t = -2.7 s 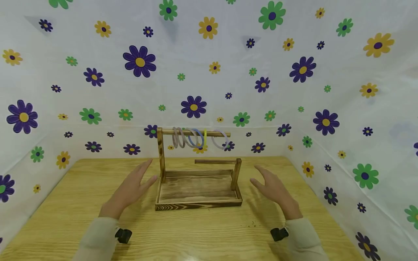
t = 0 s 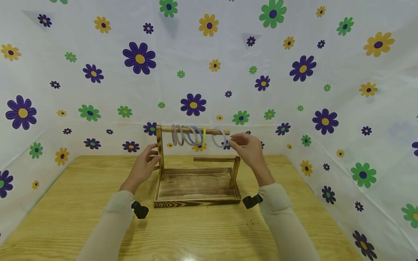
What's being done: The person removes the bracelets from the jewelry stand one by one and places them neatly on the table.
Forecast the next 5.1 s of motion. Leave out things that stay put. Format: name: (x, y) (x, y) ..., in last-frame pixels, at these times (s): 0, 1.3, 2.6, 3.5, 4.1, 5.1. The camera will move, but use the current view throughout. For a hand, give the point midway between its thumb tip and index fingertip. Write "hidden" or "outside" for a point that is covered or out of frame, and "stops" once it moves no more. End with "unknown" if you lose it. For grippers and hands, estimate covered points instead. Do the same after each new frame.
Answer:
pale lavender bangle: (220, 137) (220, 137) (222, 136) (235, 136) (242, 139) (250, 147)
right hand: (230, 140) (225, 137) (229, 134) (240, 134) (248, 137) (256, 144)

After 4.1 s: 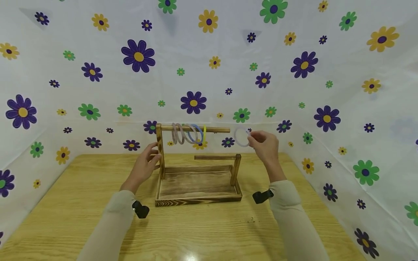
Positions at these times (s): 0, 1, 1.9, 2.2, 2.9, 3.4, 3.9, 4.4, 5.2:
pale lavender bangle: (242, 137) (250, 145) (253, 153) (255, 156) (258, 162) (260, 166) (261, 171) (263, 177) (264, 179)
right hand: (249, 135) (257, 142) (260, 149) (262, 152) (265, 157) (267, 161) (267, 164) (268, 169) (269, 171)

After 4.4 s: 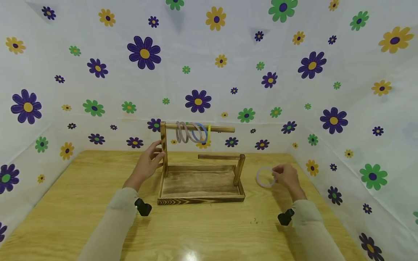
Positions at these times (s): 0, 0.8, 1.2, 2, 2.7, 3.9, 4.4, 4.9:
pale lavender bangle: (266, 178) (267, 180) (265, 180) (263, 180) (264, 181) (263, 185) stops
right hand: (272, 170) (272, 172) (270, 174) (269, 174) (269, 175) (267, 179) stops

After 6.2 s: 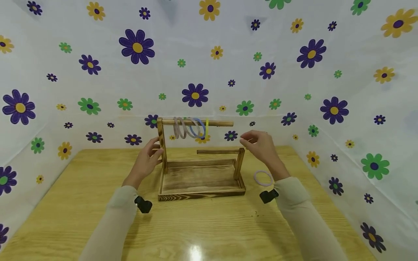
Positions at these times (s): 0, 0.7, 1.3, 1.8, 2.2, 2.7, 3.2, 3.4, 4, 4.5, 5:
right hand: (241, 138) (214, 138) (214, 137) (211, 136) (208, 136) (207, 136) (208, 135) (210, 134) (212, 133) (214, 131) (216, 130)

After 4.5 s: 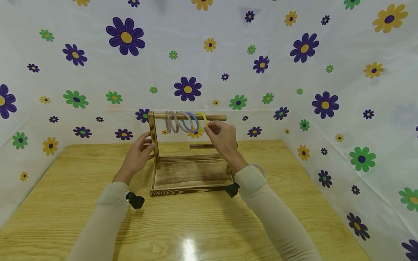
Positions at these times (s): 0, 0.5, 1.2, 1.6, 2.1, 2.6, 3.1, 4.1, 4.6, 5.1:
yellow bangle: (204, 122) (204, 121) (207, 121) (209, 121) (210, 121) (211, 122) (214, 122) (220, 123) (223, 123) (228, 123)
right hand: (207, 126) (209, 125) (214, 123) (217, 122) (217, 123) (219, 123) (221, 123) (229, 124) (232, 124) (236, 124)

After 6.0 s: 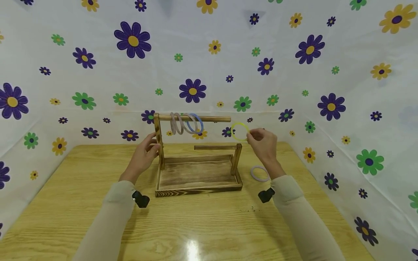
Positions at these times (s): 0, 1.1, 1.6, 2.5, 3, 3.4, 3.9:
yellow bangle: (240, 131) (244, 136) (246, 138) (256, 141) (258, 144) (264, 148) (272, 153)
right hand: (248, 133) (252, 136) (253, 138) (262, 142) (265, 144) (269, 147) (277, 152)

